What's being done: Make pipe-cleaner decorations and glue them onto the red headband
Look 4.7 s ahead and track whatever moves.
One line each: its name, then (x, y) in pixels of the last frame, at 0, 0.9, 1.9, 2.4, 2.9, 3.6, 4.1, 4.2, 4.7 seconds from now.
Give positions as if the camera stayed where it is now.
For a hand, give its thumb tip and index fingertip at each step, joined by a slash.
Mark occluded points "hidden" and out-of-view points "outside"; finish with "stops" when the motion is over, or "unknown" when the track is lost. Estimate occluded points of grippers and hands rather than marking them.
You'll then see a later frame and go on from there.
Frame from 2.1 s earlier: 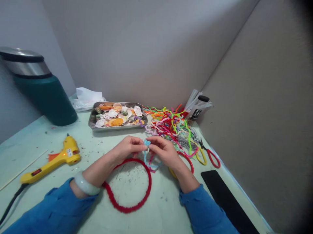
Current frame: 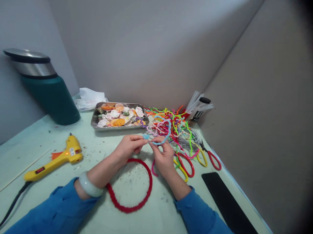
left hand: (148, 141)/(142, 148) (148, 144)/(146, 149) (148, 144)/(147, 148) (150, 144)/(148, 148) (152, 143)/(149, 149) (151, 143)/(146, 147) stops
right hand: (153, 143)/(152, 143) (150, 142)/(151, 140) (151, 142)/(150, 139) (152, 141)/(151, 139) (153, 140)/(152, 139) (157, 138)/(153, 137) (153, 140)/(152, 140) (157, 138)/(155, 141) (153, 143)/(151, 142)

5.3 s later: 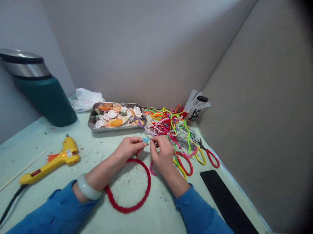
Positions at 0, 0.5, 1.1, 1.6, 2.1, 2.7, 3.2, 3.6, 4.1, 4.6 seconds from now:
right hand: (153, 142)/(151, 143) (152, 139)/(151, 140) (150, 139)/(151, 139) (150, 139)/(150, 138) (150, 140)/(148, 141) (148, 142)/(147, 139) stops

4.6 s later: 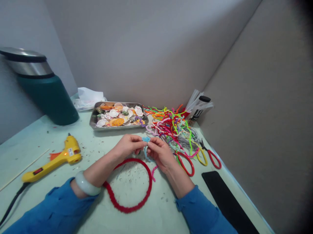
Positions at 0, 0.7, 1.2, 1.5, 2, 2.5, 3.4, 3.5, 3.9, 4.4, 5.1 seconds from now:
light blue pipe cleaner: (146, 140) (142, 133) (149, 137) stops
left hand: (148, 143)/(143, 149) (142, 131)/(138, 137) (148, 138)/(144, 144) (148, 140)/(144, 147) (149, 139)/(146, 145) (148, 138)/(148, 143) (149, 139)/(147, 145) (149, 139)/(147, 145) (150, 140)/(147, 145) stops
right hand: (148, 143)/(149, 142) (139, 151)/(139, 139) (151, 143)/(150, 143) (152, 141)/(152, 144) (152, 141)/(152, 142) (151, 140)/(152, 142) (153, 141)/(152, 142) (152, 141)/(153, 143) (152, 141)/(152, 144) (152, 142)/(154, 144) (152, 141)/(153, 141)

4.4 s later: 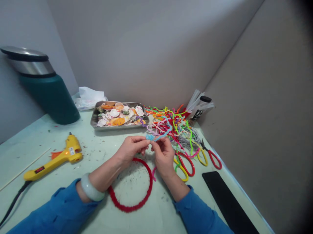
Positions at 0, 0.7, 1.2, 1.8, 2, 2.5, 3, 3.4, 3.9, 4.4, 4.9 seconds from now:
right hand: (153, 142)/(155, 143) (152, 141)/(154, 141) (151, 141)/(152, 142) (150, 141)/(152, 142) (150, 141)/(151, 140) (154, 142)/(152, 136) (156, 141)/(153, 140) (156, 141)/(154, 142) (154, 139)/(152, 136) (154, 138)/(152, 136) (154, 139)/(154, 138)

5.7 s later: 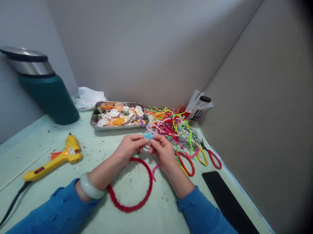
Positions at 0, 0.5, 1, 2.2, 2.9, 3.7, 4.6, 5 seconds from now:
left hand: (149, 140)/(149, 144) (149, 140)/(148, 146) (149, 139)/(145, 145) (146, 137)/(141, 144) (149, 139)/(145, 145) (149, 140)/(147, 145) (148, 138)/(144, 144) (148, 138)/(144, 144)

